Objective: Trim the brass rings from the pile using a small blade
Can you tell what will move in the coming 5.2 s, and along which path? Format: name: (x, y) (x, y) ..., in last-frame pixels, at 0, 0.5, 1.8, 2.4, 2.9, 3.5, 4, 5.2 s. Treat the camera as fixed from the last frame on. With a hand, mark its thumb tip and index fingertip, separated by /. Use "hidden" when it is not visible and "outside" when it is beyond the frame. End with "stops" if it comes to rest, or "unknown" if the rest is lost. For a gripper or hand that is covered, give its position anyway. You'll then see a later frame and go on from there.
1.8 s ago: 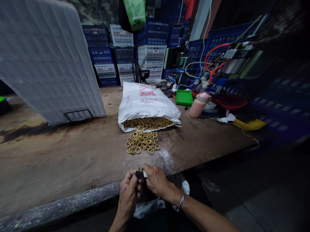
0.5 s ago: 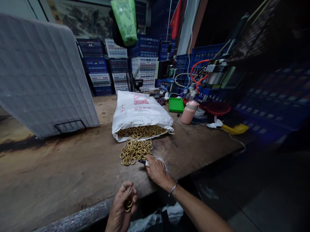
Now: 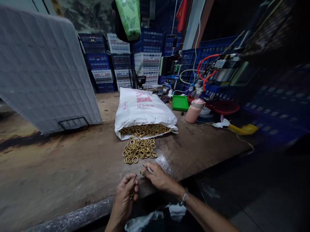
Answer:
small blade with white handle: (148, 169) (144, 171) (145, 170) (144, 174) (142, 179) (135, 162) (139, 162) (142, 169)
brass ring: (142, 173) (136, 178) (139, 178) (136, 177) (135, 179) hidden hidden hidden
bunch of brass rings: (131, 194) hidden hidden hidden hidden (128, 193) (124, 192) hidden
left hand: (135, 178)/(134, 176) (138, 177)/(137, 180) (138, 178)/(139, 180) (136, 177)/(136, 181) (135, 178)/(135, 182) (130, 180)/(131, 181) (126, 178)/(127, 179) (135, 175)/(135, 178)
right hand: (145, 171)/(146, 174) (139, 174)/(141, 179) (141, 171)/(142, 177) (147, 178)/(142, 177) (148, 182)/(140, 179) (139, 165)/(137, 160) (143, 166)/(139, 163) (137, 171)/(138, 173)

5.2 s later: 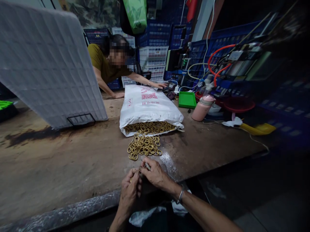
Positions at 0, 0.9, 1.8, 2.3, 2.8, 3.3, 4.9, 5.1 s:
small blade with white handle: (147, 166) (144, 174) (159, 151) (148, 170) (146, 172) (148, 170) (156, 149) (156, 149)
bunch of brass rings: hidden hidden (139, 192) (135, 187) (136, 188) (138, 190) hidden hidden
left hand: (139, 171)/(140, 174) (139, 173)/(139, 177) (142, 177)/(143, 176) (137, 174)/(137, 173) (137, 173)/(140, 175) (139, 176)/(139, 182) unknown
right hand: (142, 168)/(142, 170) (149, 178)/(143, 177) (163, 154)/(161, 151) (151, 173)/(144, 169) (142, 174)/(141, 174) (142, 173)/(143, 176) (155, 150)/(156, 148) (157, 151)/(155, 150)

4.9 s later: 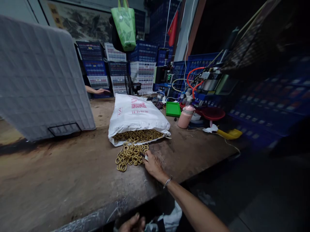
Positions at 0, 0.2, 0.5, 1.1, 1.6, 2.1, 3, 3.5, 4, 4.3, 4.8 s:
small blade with white handle: (145, 157) (145, 158) (152, 157) (150, 173) (145, 185) (144, 180) (141, 177) (144, 157) (148, 168) (145, 174) (143, 176)
brass ring: hidden hidden hidden (142, 186) (138, 191) (137, 191) (137, 194) (130, 195) hidden hidden hidden
brass ring: hidden hidden hidden hidden hidden hidden hidden hidden (141, 174) (138, 185) (136, 188)
right hand: (144, 159)/(145, 156) (146, 159)/(145, 158) (149, 157)/(148, 160) (145, 182)/(143, 181) (138, 188)/(140, 192) (138, 184)/(138, 190) (148, 181)/(144, 177) (146, 160)/(145, 159) (145, 171)/(145, 173) (141, 184)/(140, 183) (137, 183)/(138, 188)

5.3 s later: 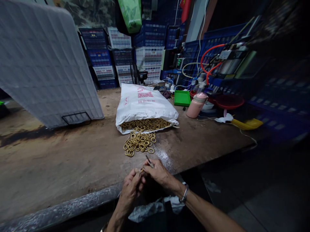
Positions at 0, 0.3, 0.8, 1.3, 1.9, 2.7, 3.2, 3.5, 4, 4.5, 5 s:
small blade with white handle: (150, 162) (148, 168) (145, 168) (152, 148) (143, 171) (146, 164) (145, 168) (142, 171) (142, 154) (146, 149) (147, 153)
brass ring: hidden hidden hidden hidden (136, 176) (140, 172) (138, 169) (136, 170) (137, 171) hidden hidden
left hand: (141, 172)/(143, 178) (140, 170)/(140, 175) (142, 172)/(142, 181) (138, 172)/(140, 172) (132, 170)/(135, 172) (140, 171)/(140, 176) (136, 170)/(137, 175) (136, 169)/(137, 173) (136, 171)/(140, 180) (130, 174)/(132, 174) (131, 164)/(132, 164)
right hand: (144, 167)/(144, 171) (146, 170)/(145, 174) (153, 172)/(147, 168) (152, 150)/(152, 148) (140, 170)/(142, 171) (141, 166)/(142, 172) (144, 170)/(140, 170) (147, 175)/(140, 173) (149, 159)/(145, 154) (148, 150)/(144, 146) (144, 156)/(142, 154)

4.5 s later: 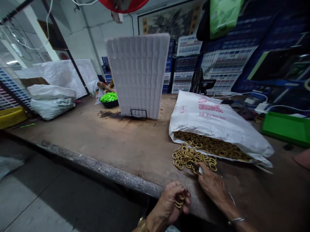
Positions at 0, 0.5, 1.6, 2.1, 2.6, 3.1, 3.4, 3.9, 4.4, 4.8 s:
small blade with white handle: (199, 169) (202, 176) (199, 182) (199, 180) (199, 178) (196, 177) (199, 182) (192, 189) (195, 182) (192, 171)
brass ring: hidden (194, 175) (190, 182) (188, 179) (190, 180) (187, 179) (189, 182) (189, 184) (199, 195) hidden
left hand: (183, 186)/(184, 188) (186, 177)/(183, 177) (189, 181)/(188, 187) (190, 178)/(188, 185) (189, 180)/(188, 185) (190, 181)/(187, 188) (190, 183)/(186, 188) (193, 185)/(188, 188) (199, 194)/(196, 202) (184, 182)/(185, 189)
right hand: (202, 173)/(197, 166) (197, 177)/(194, 173) (189, 178)/(189, 180) unknown

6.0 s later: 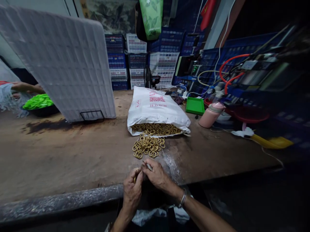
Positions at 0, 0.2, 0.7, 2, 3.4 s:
small blade with white handle: (147, 166) (149, 164) (152, 164) (150, 151) (151, 165)
right hand: (142, 166)/(144, 170) (144, 165)/(147, 170) (148, 164)/(147, 168) (153, 155)/(152, 151) (147, 164)/(150, 171)

